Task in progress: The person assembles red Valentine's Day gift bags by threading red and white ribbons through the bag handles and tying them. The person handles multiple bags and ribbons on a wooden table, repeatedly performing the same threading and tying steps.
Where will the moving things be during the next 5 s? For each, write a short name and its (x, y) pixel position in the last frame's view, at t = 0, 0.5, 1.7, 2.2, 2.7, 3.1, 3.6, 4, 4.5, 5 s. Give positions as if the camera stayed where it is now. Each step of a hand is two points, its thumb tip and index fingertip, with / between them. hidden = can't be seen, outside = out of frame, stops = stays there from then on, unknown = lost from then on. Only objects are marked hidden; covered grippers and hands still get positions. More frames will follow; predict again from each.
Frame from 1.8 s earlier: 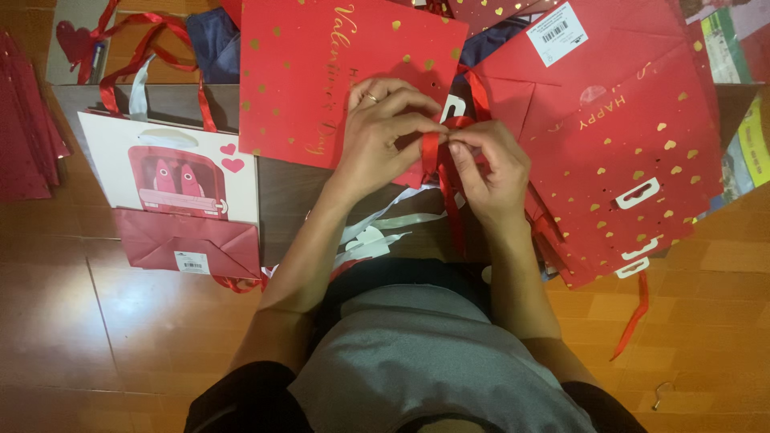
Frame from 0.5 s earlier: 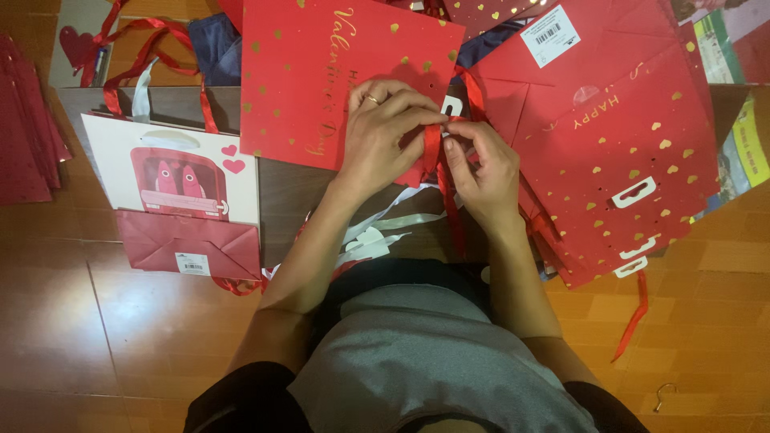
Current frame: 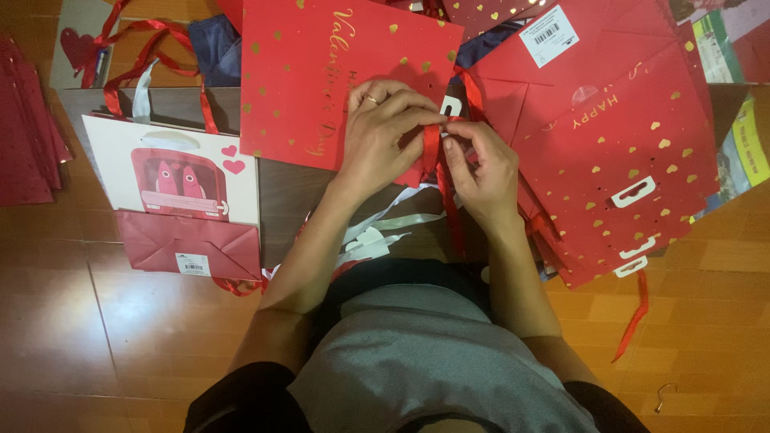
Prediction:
red satin ribbon: (432, 142) (432, 143) (423, 137) (412, 106) (504, 124) (471, 134) (453, 139) (460, 177) (469, 156) (464, 162)
left hand: (428, 130)/(440, 118) (427, 129)/(439, 119) (420, 127)/(416, 120) (385, 84)/(388, 98) (404, 138)/(420, 135) (438, 139)/(436, 108) (447, 154)/(449, 144) (434, 143)/(440, 135) (425, 141)/(427, 121) (417, 145)/(409, 120)
right hand: (447, 138)/(448, 124) (458, 134)/(457, 125) (442, 148)/(451, 129) (494, 155)/(485, 135) (636, 185)/(636, 183) (529, 158)/(529, 156) (468, 151)/(473, 132) (515, 167)/(512, 161) (483, 135)/(495, 135) (472, 132)/(480, 127)

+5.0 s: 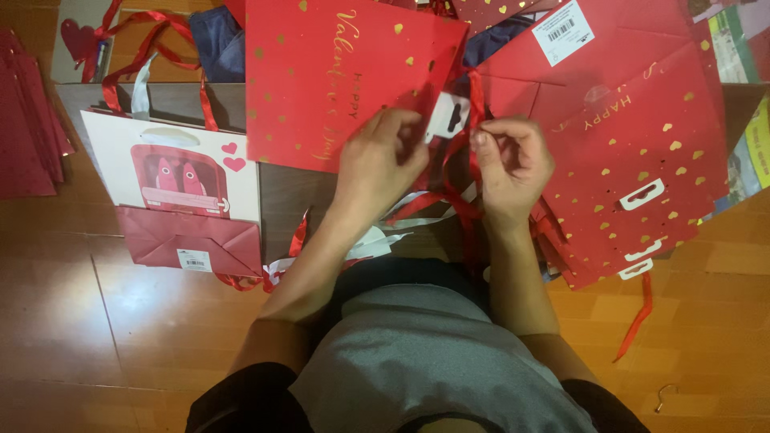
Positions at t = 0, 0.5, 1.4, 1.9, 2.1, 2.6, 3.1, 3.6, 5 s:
red Valentine's gift bag with gold hearts: (349, 84) (353, 81) (355, 79) (362, 82) (362, 83) (357, 88) (358, 88) (357, 92) (349, 104)
red satin ribbon: (469, 162) (436, 194) (433, 194) (420, 143) (421, 120) (404, 137) (416, 136) (419, 144) (417, 136)
left hand: (422, 145)/(414, 120) (408, 140)/(415, 127) (419, 137)/(422, 124) (410, 129)/(409, 129) (396, 110)/(397, 114) (350, 101)/(347, 70) (418, 81)/(444, 49) (427, 82)/(429, 68) (430, 96)/(422, 92)
right hand: (477, 133)/(485, 128) (436, 137)/(438, 132) (443, 130)/(448, 136) (437, 132)/(438, 91) (443, 133)/(438, 99) (444, 137)/(440, 99) (453, 131)/(486, 69) (455, 129)/(468, 78) (460, 138)/(451, 92)

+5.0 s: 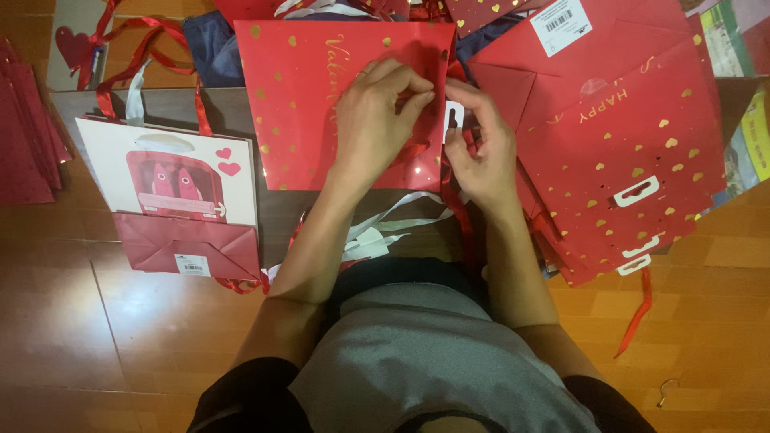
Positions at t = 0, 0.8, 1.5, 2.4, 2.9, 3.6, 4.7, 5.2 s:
red Valentine's gift bag with gold hearts: (346, 103) (347, 103) (349, 107) (348, 106) (342, 104) (342, 113) (365, 81) (295, 110)
red satin ribbon: (415, 135) (447, 162) (448, 165) (447, 168) (447, 116) (446, 85) (453, 122) (387, 180)
left hand: (428, 94)/(420, 90) (444, 107)/(450, 76) (444, 99)/(442, 76) (438, 95)/(445, 73) (422, 86)/(432, 71) (419, 94)/(427, 76) (421, 188)/(421, 169) (378, 215)/(376, 190)
right hand: (458, 136)/(448, 90) (452, 139)/(453, 105) (461, 123)/(461, 104) (445, 107)/(453, 95) (478, 150)/(482, 147) (431, 168)/(475, 90) (465, 134)/(473, 138) (444, 145)/(461, 96)

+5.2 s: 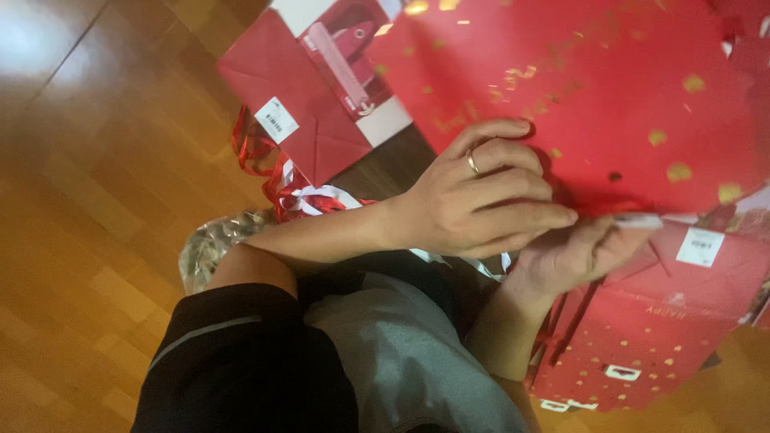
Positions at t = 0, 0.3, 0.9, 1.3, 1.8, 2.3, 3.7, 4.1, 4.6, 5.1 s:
red Valentine's gift bag with gold hearts: (553, 84) (468, 74) outside stops
red satin ribbon: (571, 207) (545, 150) (471, 11) stops
red gift bag with barcode sticker: (668, 301) (668, 301) (668, 301) (668, 301) (668, 301) (668, 301) (714, 289) (619, 170) (560, 130) (539, 79)
white satin ribbon: (482, 223) (482, 223) (482, 223) (490, 229) (516, 207) (608, 219) (653, 307) (609, 260) (523, 256) (570, 191)
left hand: (540, 228)/(573, 211) (517, 222)/(539, 205) (512, 192)/(520, 170) (510, 206)/(522, 180) (503, 204)/(518, 195) (597, 206)/(610, 200) (678, 235)/(742, 207) (537, 133)/(573, 98) (566, 180)/(623, 144) (581, 126)/(612, 51)
right hand: (604, 211)/(641, 184) (550, 147)/(570, 131) (560, 138)/(562, 124) (540, 173)/(539, 159) (554, 193)/(558, 177) (588, 231)/(595, 208) (702, 339)/(689, 319) (660, 263)/(657, 249) (626, 180)/(617, 167) (633, 205)/(621, 186)

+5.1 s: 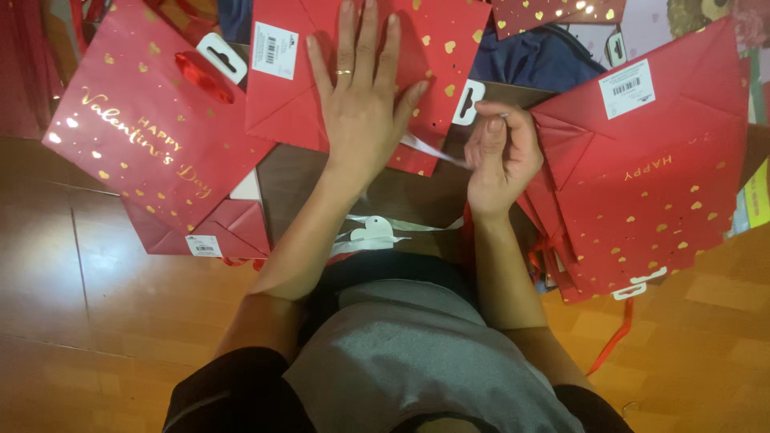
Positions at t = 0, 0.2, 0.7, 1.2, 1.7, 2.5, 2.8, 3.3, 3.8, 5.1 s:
red gift bag with barcode sticker: (363, 70) (358, 71) (349, 68) (344, 65) (382, 59) (383, 57) (382, 56) (382, 57) (391, 58) (383, 64)
white satin ribbon: (431, 150) (457, 161) (460, 154) (459, 136) (437, 173) (426, 184) (424, 184) (420, 183) (438, 160) (442, 131)
left hand: (425, 81)/(390, 14) (449, 132)/(419, 45) (429, 130)/(434, 66) (422, 138)/(428, 79) (438, 102)/(442, 81) (441, 109)/(439, 99) (440, 117)/(445, 101) (439, 113)/(446, 101) (429, 103)/(431, 103) (462, 61)/(464, 45)
right hand: (497, 124)/(482, 112) (492, 107)/(482, 91) (497, 105)/(511, 99) (501, 105)/(507, 99) (465, 107)/(472, 104) (451, 115)/(462, 119) (453, 117)/(463, 117) (457, 116)/(467, 114) (460, 122)/(484, 72) (481, 66)/(489, 60)

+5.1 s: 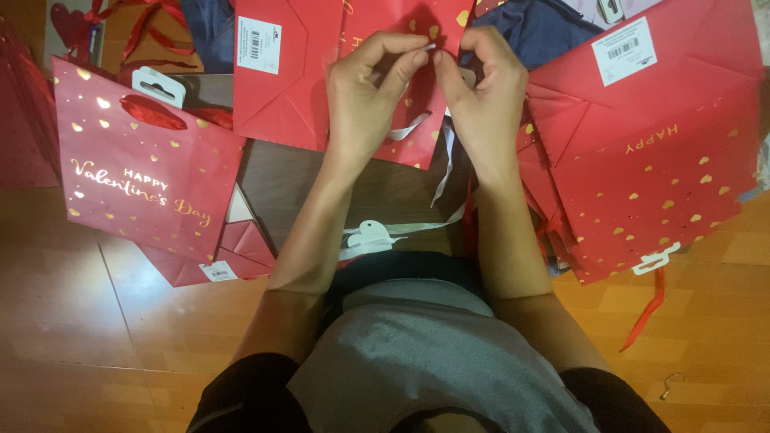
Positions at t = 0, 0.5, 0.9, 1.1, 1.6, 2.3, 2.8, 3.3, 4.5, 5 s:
red gift bag with barcode sticker: (346, 66) (348, 67) (347, 73) (348, 72) (346, 70) (347, 70) (349, 67) (353, 70) (296, 60) (206, 90)
white satin ribbon: (411, 126) (413, 127) (413, 129) (411, 130) (411, 131) (412, 129) (410, 131) (413, 128) (397, 106) (299, 79)
left hand: (421, 53)/(422, 37) (424, 64)/(417, 62) (425, 65)/(420, 61) (425, 64)/(414, 65) (441, 62)/(430, 60) (440, 59)/(431, 55) (438, 60)/(436, 50) (445, 68)/(439, 51) (448, 202)/(444, 194) (406, 131)/(383, 81)
right hand: (443, 55)/(451, 48) (447, 54)/(454, 63) (442, 58)/(454, 62) (440, 64)/(451, 66) (474, 66)/(446, 62) (460, 60)/(452, 60) (456, 61)/(452, 62) (466, 65)/(466, 63) (410, 74)/(450, 9) (397, 107)/(386, 61)

